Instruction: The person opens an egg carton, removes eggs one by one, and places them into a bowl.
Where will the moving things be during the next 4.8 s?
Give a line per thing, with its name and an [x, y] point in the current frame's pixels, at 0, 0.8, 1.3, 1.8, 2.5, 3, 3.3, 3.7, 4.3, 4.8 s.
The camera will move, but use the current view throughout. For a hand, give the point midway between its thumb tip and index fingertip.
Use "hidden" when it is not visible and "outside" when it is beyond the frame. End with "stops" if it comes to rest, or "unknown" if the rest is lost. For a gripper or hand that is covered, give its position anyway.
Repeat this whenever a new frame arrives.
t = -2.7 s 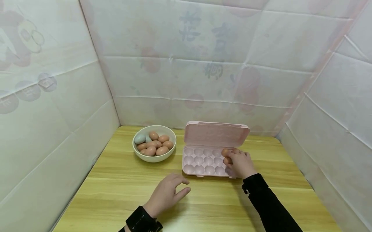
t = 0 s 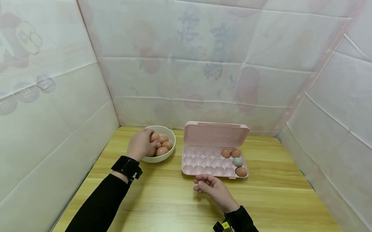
brown egg: [149, 139] [141, 147] stops
brown egg: [226, 153] [226, 153] [226, 153] [226, 153] [226, 153] [224, 153] [224, 153] [224, 153] [224, 151] [209, 157]
left hand: [152, 138] [135, 148] [134, 147] [157, 151] [185, 188] [185, 191] [186, 191] [185, 192] [184, 191] [183, 189]
right hand: [195, 183] [196, 182] [197, 182] [209, 172] [226, 148] [226, 153] [224, 155] [223, 154] [222, 153] [209, 158]

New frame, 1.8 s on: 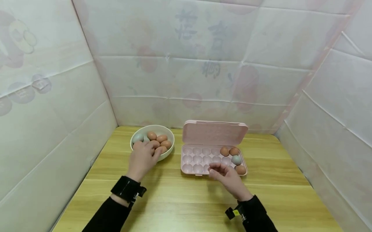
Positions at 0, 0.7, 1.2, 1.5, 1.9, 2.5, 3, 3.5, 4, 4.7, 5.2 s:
brown egg: [224, 151] [224, 151] [223, 152] [223, 151] [223, 151] [223, 150] [208, 156] [195, 176] [193, 180] [159, 145] [160, 141]
left hand: [155, 150] [185, 187] [185, 190] [185, 190] [184, 191] [183, 190] [183, 188] [188, 182] [194, 183] [165, 149] [158, 140]
right hand: [208, 170] [224, 147] [225, 151] [223, 153] [222, 153] [221, 152] [208, 157] [194, 175] [192, 180] stops

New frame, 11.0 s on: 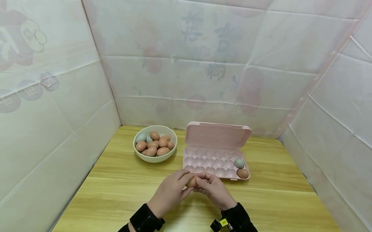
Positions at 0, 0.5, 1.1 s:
brown egg: [192, 181] [156, 139] [155, 135]
left hand: [191, 184] [159, 141] [150, 138]

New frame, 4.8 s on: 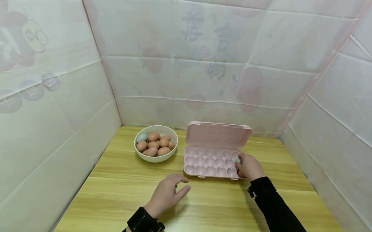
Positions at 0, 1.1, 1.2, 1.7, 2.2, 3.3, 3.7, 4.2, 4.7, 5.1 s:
pale blue-green egg: [239, 161] [209, 168] [202, 173] [192, 184] [192, 187] [170, 139] [172, 142] [173, 143] stops
left hand: [187, 187] [186, 182] [187, 182] [193, 188] [192, 189] [169, 140] [168, 144] [171, 142] [172, 144] [172, 145]
right hand: [236, 161] [210, 168] [204, 172] [192, 183] [190, 186] stops

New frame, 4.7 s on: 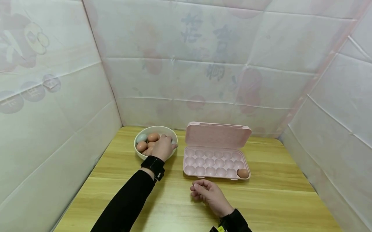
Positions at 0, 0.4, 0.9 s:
left hand: [171, 144] [172, 146] [179, 164]

